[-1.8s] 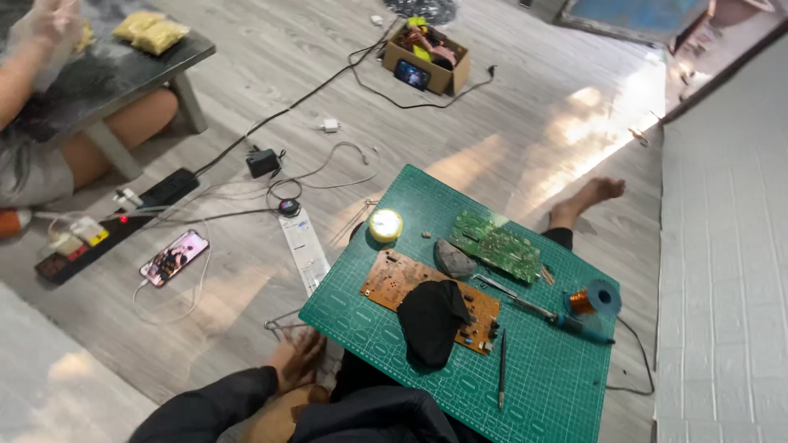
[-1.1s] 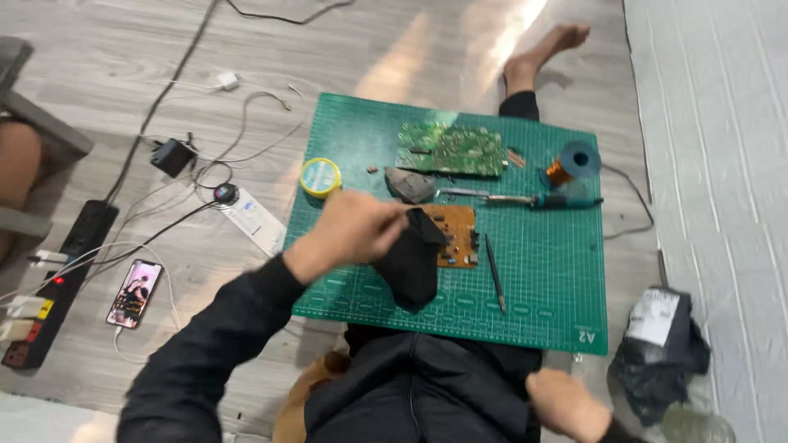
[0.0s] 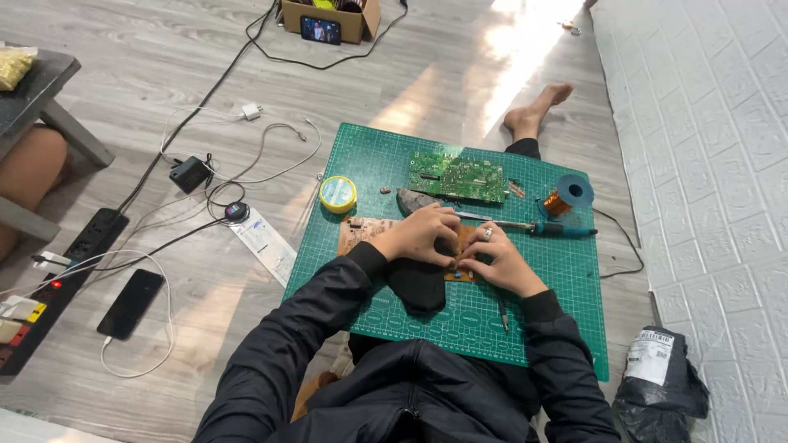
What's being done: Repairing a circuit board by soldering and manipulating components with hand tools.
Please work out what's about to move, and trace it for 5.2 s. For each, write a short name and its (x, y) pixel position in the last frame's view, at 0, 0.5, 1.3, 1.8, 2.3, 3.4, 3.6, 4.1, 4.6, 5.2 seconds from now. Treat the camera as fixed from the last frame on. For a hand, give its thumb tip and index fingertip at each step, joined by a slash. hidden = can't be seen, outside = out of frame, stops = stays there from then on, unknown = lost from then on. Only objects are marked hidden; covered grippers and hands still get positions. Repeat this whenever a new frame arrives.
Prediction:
black cloth: (419, 279) (422, 280) (422, 279) (423, 283) (423, 284) (423, 296) stops
black craft knife: (502, 306) (502, 306) (502, 306) (502, 306) (502, 306) (514, 286) (515, 287) (529, 289) (544, 287) (513, 309)
left hand: (454, 260)/(449, 248) (453, 254)/(457, 246) (453, 249)/(451, 247) (459, 264)/(457, 259) (460, 259)/(460, 261) (473, 254)/(483, 242) (464, 240)/(471, 234) (470, 255)/(467, 248) (468, 259)/(467, 259) (465, 261)/(481, 262)
right hand: (459, 262)/(464, 260) (461, 258)/(468, 256) (458, 261)/(466, 262) (482, 240)/(485, 249) (485, 234)/(492, 249) (513, 291)/(520, 283) (513, 295)/(519, 286) (531, 294)/(531, 283) (543, 291)/(550, 277) (506, 300)/(515, 301)

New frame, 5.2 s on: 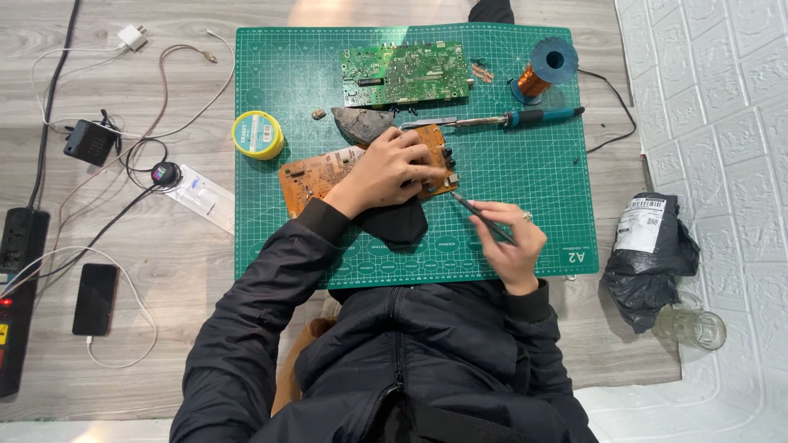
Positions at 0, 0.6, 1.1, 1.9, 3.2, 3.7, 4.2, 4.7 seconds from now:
black craft knife: (483, 219) (456, 212) (456, 213) (451, 220) (454, 214) (451, 213) (450, 225) (446, 226)
right hand: (472, 212)/(482, 212) (450, 211)/(459, 218) (451, 210)/(459, 218) (444, 221)/(453, 222) (462, 223)/(455, 210) stops

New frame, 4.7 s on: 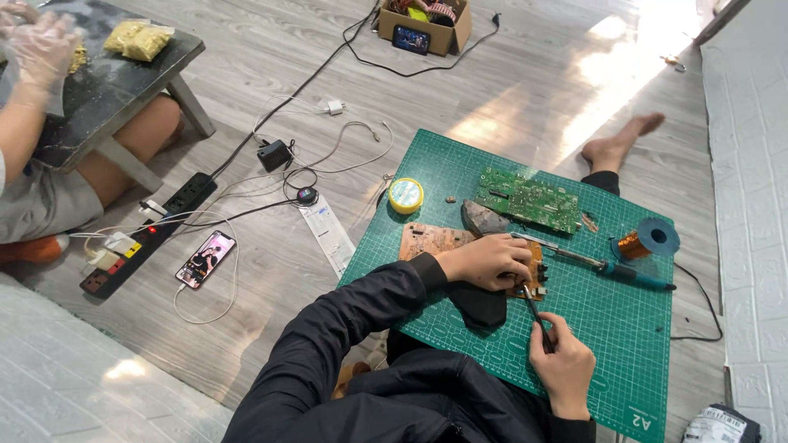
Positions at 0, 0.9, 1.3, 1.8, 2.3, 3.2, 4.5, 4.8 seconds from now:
black cloth: (479, 303) (481, 301) (481, 302) (482, 302) (502, 301) (498, 305) (469, 298) (476, 264)
black craft knife: (538, 320) (541, 320) (539, 320) (547, 319) (563, 314) (552, 321) (589, 310) (598, 300)
lap table with green cutting mat: (520, 277) (520, 277) (520, 277) (520, 277) (520, 277) (520, 277) (520, 277) (507, 266)
left hand: (512, 281)/(525, 279) (513, 280)/(526, 279) (513, 280)/(524, 276) (512, 279)/(520, 276) (520, 280)/(518, 279) (527, 285)/(514, 285) (519, 287)/(532, 285) (455, 342)/(468, 340)
right hand: (539, 326)/(542, 317) (541, 326)/(544, 316) (540, 327)/(543, 318) (541, 324)/(546, 314) (544, 325)/(546, 315) (534, 336)/(538, 307) (601, 348)/(601, 315) (599, 433)/(634, 363)

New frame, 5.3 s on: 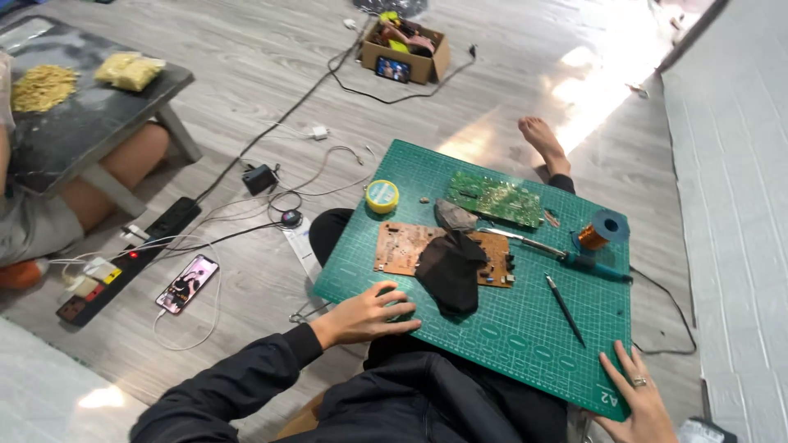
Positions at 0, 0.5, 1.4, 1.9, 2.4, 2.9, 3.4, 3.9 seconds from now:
lap table with green cutting mat: (483, 269) (479, 263) (489, 248) (476, 239) (477, 231) (474, 228) (463, 221) (491, 237)
left hand: (397, 325)/(418, 320) (393, 342)/(406, 335) (344, 371)/(345, 340) (339, 369)/(337, 344) (344, 377)/(340, 349) (337, 369)/(338, 353) (335, 362)/(336, 341) (350, 369)/(351, 342)
right hand: (585, 412)/(600, 360) (586, 398)/(598, 346) (575, 384)/(599, 341) (564, 382)/(584, 328) (580, 360)/(592, 312) (577, 350)/(597, 305) (566, 344)/(580, 300) (586, 357)/(600, 321)

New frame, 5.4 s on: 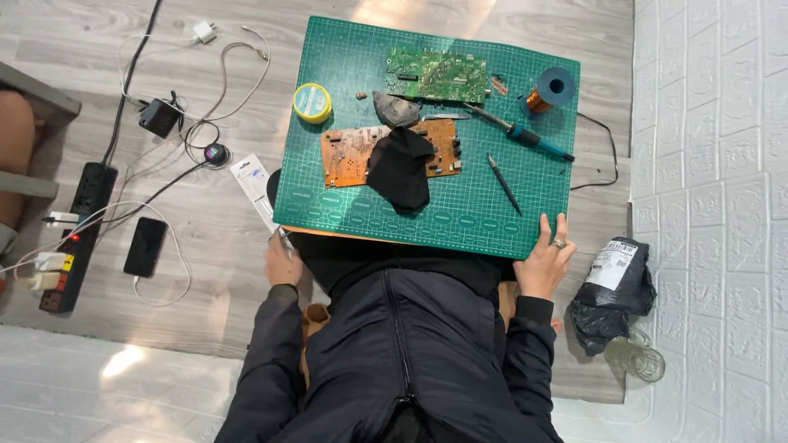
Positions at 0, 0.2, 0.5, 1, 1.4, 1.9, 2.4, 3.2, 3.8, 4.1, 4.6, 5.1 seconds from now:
black cloth: (401, 166) (401, 166) (401, 166) (401, 166) (401, 166) (401, 166) (401, 166) (404, 175) (398, 178) (409, 183) (416, 200) (422, 209)
orange circuit board: (390, 153) (390, 153) (390, 153) (390, 153) (390, 153) (390, 153) (390, 153) (392, 168) (386, 172) (398, 177) (405, 183) (408, 193)
black craft knife: (504, 185) (504, 185) (504, 185) (504, 185) (504, 185) (504, 185) (504, 185) (500, 189) (499, 188) (508, 184) (512, 174) (519, 178)
left hand: (289, 246)/(274, 227) (289, 247)/(270, 232) (287, 248)/(271, 236) (291, 251)/(269, 239) (298, 268)/(285, 257) (283, 211)/(272, 198) (284, 230)/(270, 209) (430, 189)/(440, 171) (425, 184)/(430, 176) (435, 191)/(438, 188) (426, 205)/(434, 199) (420, 218)/(420, 206)
right hand: (527, 254)/(543, 215) (527, 260)/(541, 216) (530, 264)/(543, 216) (534, 262)/(547, 215) (523, 257)/(543, 210) (551, 209)/(563, 206) (549, 225)/(557, 231) (494, 196)/(500, 193) (496, 196)/(500, 193) (509, 190)/(507, 188) (515, 183)/(515, 179) (520, 186)/(518, 180)

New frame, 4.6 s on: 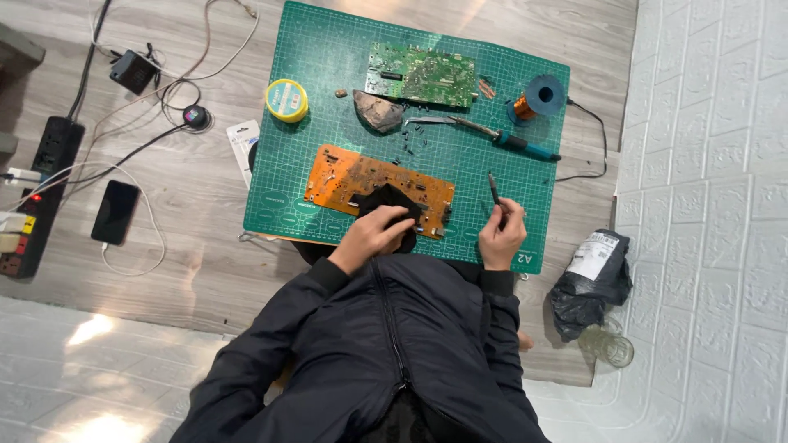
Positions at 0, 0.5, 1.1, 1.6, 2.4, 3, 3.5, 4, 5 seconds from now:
black cloth: (390, 209) (397, 219) (399, 224) (400, 230) (400, 233) (387, 240) stops
orange circuit board: (379, 191) (383, 202) (381, 209) (381, 211) (379, 214) stops
black craft knife: (496, 198) (504, 204) (513, 206) (513, 209) (513, 207) (413, 207) (467, 170) (475, 162) (469, 165)
left hand: (399, 225)/(408, 219) (392, 237)/(393, 224) (386, 242)/(389, 233) (383, 247)/(391, 239) (386, 248)/(382, 233) (386, 183)/(382, 170) (404, 188)/(400, 163) (414, 157)/(405, 154) (406, 161)/(404, 151)
right hand: (499, 204)/(499, 198) (504, 207)/(503, 200) (509, 206)/(510, 201) (504, 205)/(509, 198) (510, 211)/(505, 212) (421, 205)/(427, 207) (460, 169)/(456, 182) (468, 163)/(460, 177) (465, 167)/(458, 180)

